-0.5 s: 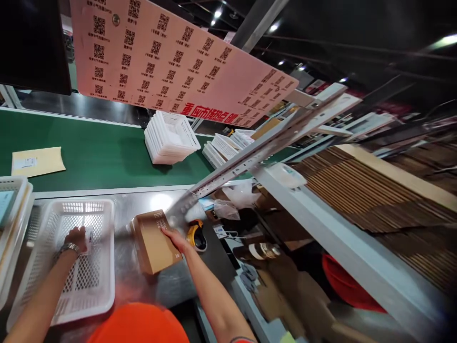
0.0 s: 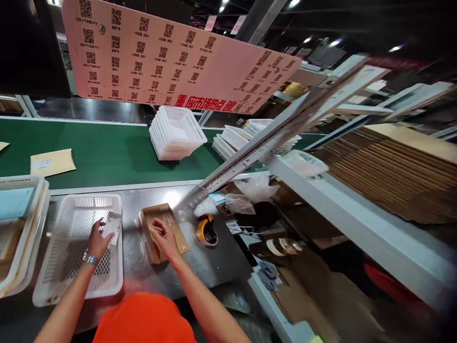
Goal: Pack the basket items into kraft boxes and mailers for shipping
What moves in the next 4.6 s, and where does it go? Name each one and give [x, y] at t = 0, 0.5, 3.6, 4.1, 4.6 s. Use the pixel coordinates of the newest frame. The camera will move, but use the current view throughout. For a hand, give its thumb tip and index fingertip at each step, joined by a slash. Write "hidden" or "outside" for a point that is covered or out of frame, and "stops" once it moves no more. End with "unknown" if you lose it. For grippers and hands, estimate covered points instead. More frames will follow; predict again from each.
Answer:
white shipping label: [111, 228] [156, 264] [262, 295] [276, 301] [201, 247]
left hand: [112, 232]/[105, 220] [159, 275]/[152, 252] [248, 286]/[229, 278] [238, 278]/[243, 285] [180, 264]/[190, 275]
right hand: [152, 228]/[153, 220] [161, 244]/[160, 240] unknown

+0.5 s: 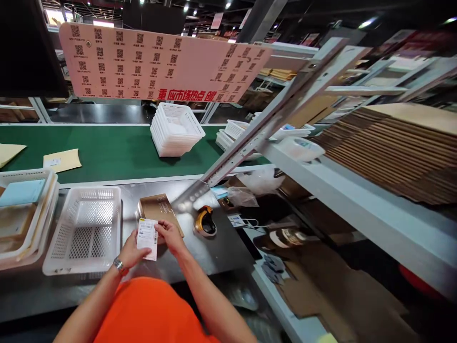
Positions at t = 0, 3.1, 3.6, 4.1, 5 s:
white shipping label: [147, 239] [249, 271] [260, 274] [186, 222] [164, 219]
left hand: [152, 252]/[148, 234] [236, 263]/[219, 258] [226, 257]/[230, 262] [173, 245]/[182, 254] [161, 222]/[163, 214]

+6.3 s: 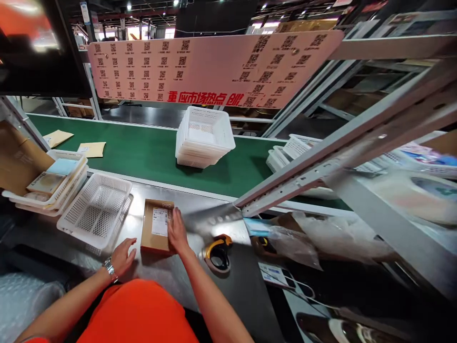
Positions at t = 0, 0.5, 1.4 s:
right hand: [168, 220]/[171, 210] [140, 228]/[143, 216] [169, 243]/[165, 245]

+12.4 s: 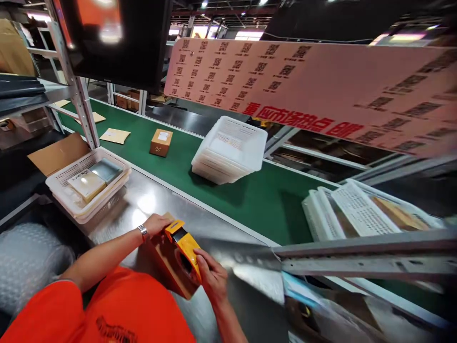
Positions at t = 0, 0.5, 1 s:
left hand: [179, 221]/[170, 231] [145, 206]/[143, 214] [159, 216]/[153, 228]

